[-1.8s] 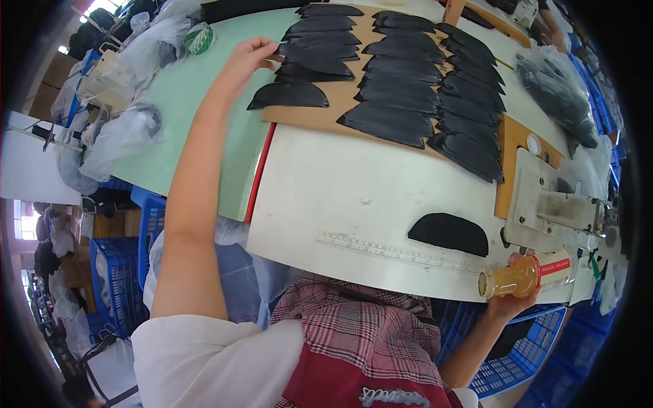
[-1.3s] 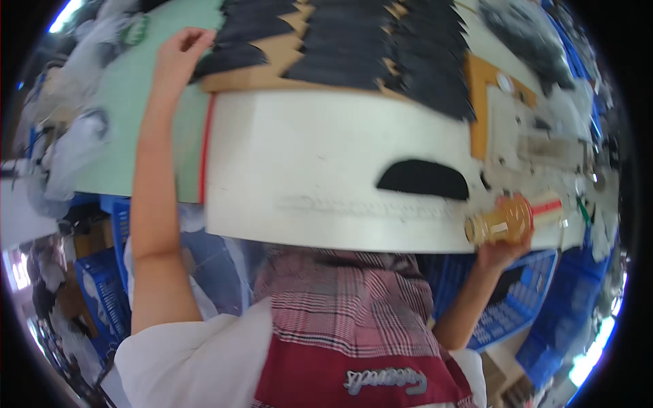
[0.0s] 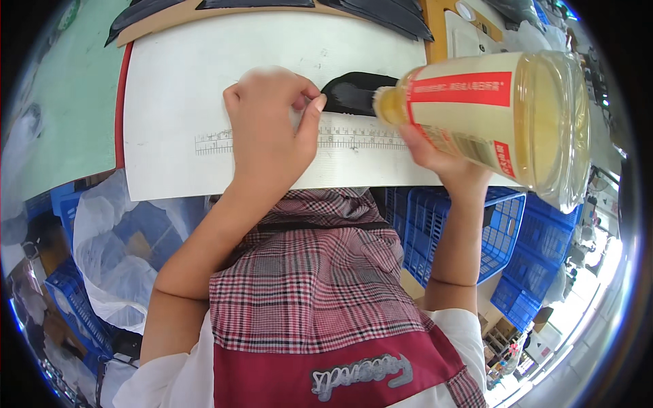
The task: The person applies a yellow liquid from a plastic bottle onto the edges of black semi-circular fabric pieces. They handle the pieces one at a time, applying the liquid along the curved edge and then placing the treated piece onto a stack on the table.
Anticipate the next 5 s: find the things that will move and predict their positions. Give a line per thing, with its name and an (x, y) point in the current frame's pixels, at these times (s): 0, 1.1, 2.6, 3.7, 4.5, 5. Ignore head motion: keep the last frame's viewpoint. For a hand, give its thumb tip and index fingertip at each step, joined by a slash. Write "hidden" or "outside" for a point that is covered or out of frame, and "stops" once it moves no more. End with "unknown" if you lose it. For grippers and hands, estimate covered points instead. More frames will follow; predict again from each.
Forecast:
plastic bottle of yellow liquid: (485, 114) (519, 121) (491, 149) (491, 152) (490, 168) (467, 154)
black semi-circular fabric piece: (359, 95) (375, 102) (372, 99) (367, 96) (443, 84) (411, 5)
left hand: (314, 104)/(311, 103) (313, 107)/(310, 103) (344, 97)/(339, 79) (306, 85)/(299, 83) (418, 39)/(414, 51) outside
right hand: (409, 128)/(430, 92) (466, 119)/(492, 103) (512, 169)/(499, 119) (511, 173)/(494, 118) (512, 196)/(477, 130) (479, 186)/(438, 124)

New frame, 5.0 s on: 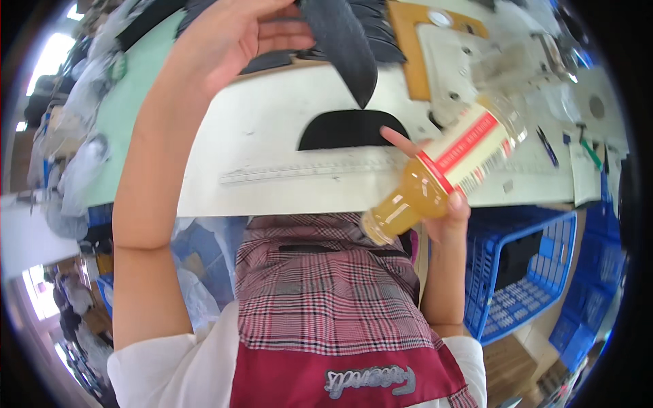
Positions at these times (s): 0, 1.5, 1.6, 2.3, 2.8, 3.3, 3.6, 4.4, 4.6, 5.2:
plastic bottle of yellow liquid: (447, 168) (459, 150) (461, 134) (366, 84) (500, 120) (371, 66) (488, 102) (479, 157) stops
black semi-circular fabric piece: (343, 43) (187, 56) stops
black semi-circular fabric piece: (352, 130) (352, 130) (352, 130) (316, 141) (354, 129) (323, 140) (355, 132) stops
left hand: outside/(310, 2) (176, 72)/(171, 74) (220, 100)/(218, 100) (307, 145)/(301, 142) (306, 145)/(301, 145) (307, 148)/(301, 146) (307, 148)/(301, 146) (317, 144)/(311, 118) (318, 144)/(315, 120) (301, 128)/(310, 137)
right hand: (457, 199)/(420, 145) (490, 155)/(451, 114) (493, 140)/(449, 103) (305, 146)/(323, 113) (447, 132)/(475, 112) (308, 128)/(328, 88) (430, 125)/(459, 101) (502, 171)/(466, 124) (506, 175)/(474, 125) (510, 177)/(476, 126)

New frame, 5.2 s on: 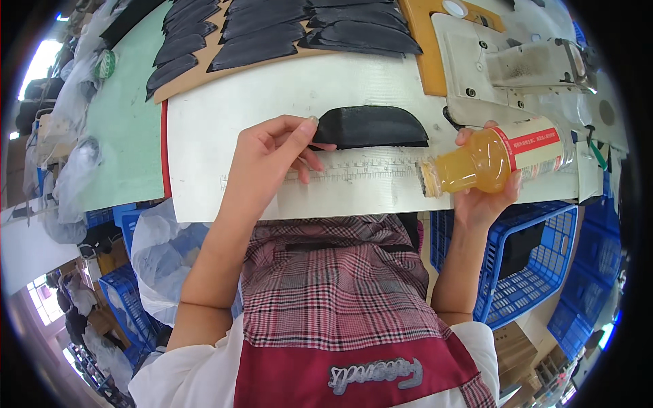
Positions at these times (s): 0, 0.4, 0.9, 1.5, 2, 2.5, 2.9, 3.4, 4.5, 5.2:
plastic bottle of yellow liquid: (498, 156) (495, 163) (466, 178) (479, 160) (485, 162) (485, 159) (459, 105) (417, 109) (464, 95) (501, 154)
black semi-circular fabric piece: (369, 125) (387, 129) (429, 59) (154, 39) (176, 71) (170, 80) stops
black semi-circular fabric piece: hidden hidden (362, 129) (362, 129) (362, 129) (362, 129) (344, 127) (330, 131) (362, 128) (369, 127)
left hand: (311, 124)/(320, 132) (330, 127)/(328, 131) (353, 20)/(394, 43) (128, 48)/(152, 37) (151, 78)/(156, 80) (171, 94)/(170, 93) (310, 145)/(308, 140) (317, 147)/(312, 140) (313, 147)/(311, 144) (324, 148)/(314, 116)
right hand: (526, 179)/(491, 123) (525, 185)/(485, 127) (480, 207)/(439, 147) (508, 178)/(481, 114) (513, 176)/(486, 125) (516, 166)/(477, 123) (415, 125)/(429, 76) (339, 154)/(350, 119) (394, 127)/(424, 96) (530, 165)/(494, 122)

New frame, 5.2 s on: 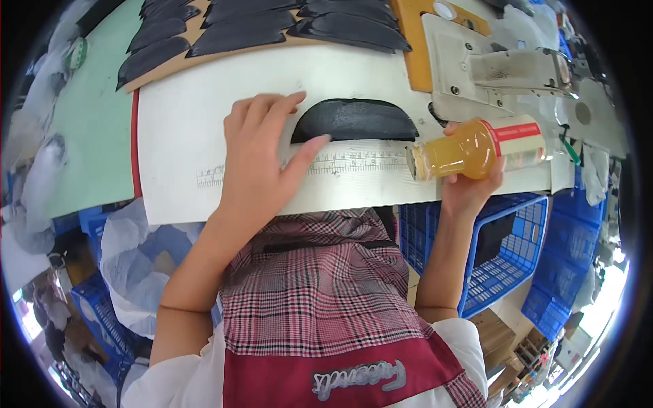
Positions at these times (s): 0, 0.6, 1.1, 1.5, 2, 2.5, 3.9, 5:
plastic bottle of yellow liquid: (482, 148) (477, 156) (475, 155) (471, 154) (469, 155) (470, 155) (460, 154) (442, 150)
black semi-circular fabric piece: (355, 120) (348, 123) (340, 124) (338, 123) (333, 124) (334, 123) (317, 126) (316, 127)
left hand: (307, 142)/(297, 108) (317, 145)/(302, 107) (270, 124)/(284, 123) (270, 124)/(288, 134) (269, 133)/(272, 137) (270, 134)/(268, 126) (248, 151)/(256, 125) (244, 142)/(259, 144)
right hand: (512, 159)/(474, 118) (512, 176)/(475, 121) (506, 175)/(491, 119) (504, 176)/(482, 118) (503, 180)/(480, 119) (503, 179)/(488, 118) (495, 173)/(455, 116) (445, 180)/(417, 129)

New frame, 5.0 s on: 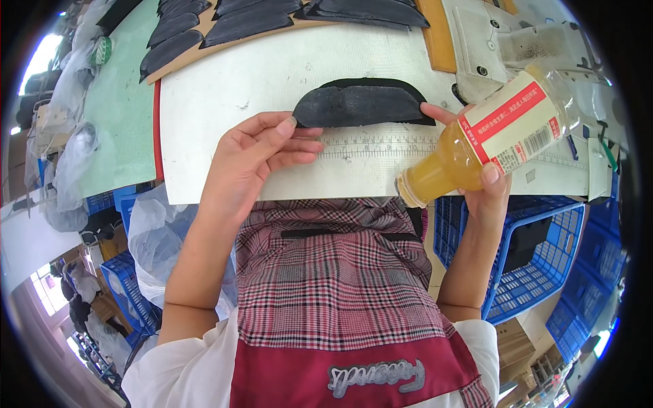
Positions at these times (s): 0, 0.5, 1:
black semi-circular fabric piece: (358, 106) (219, 83) (115, 40)
left hand: (285, 119)/(300, 122) (149, 99)/(160, 101) (87, 50)/(102, 45)
right hand: (489, 169)/(462, 115) (481, 164)/(455, 116) (508, 151)/(472, 99)

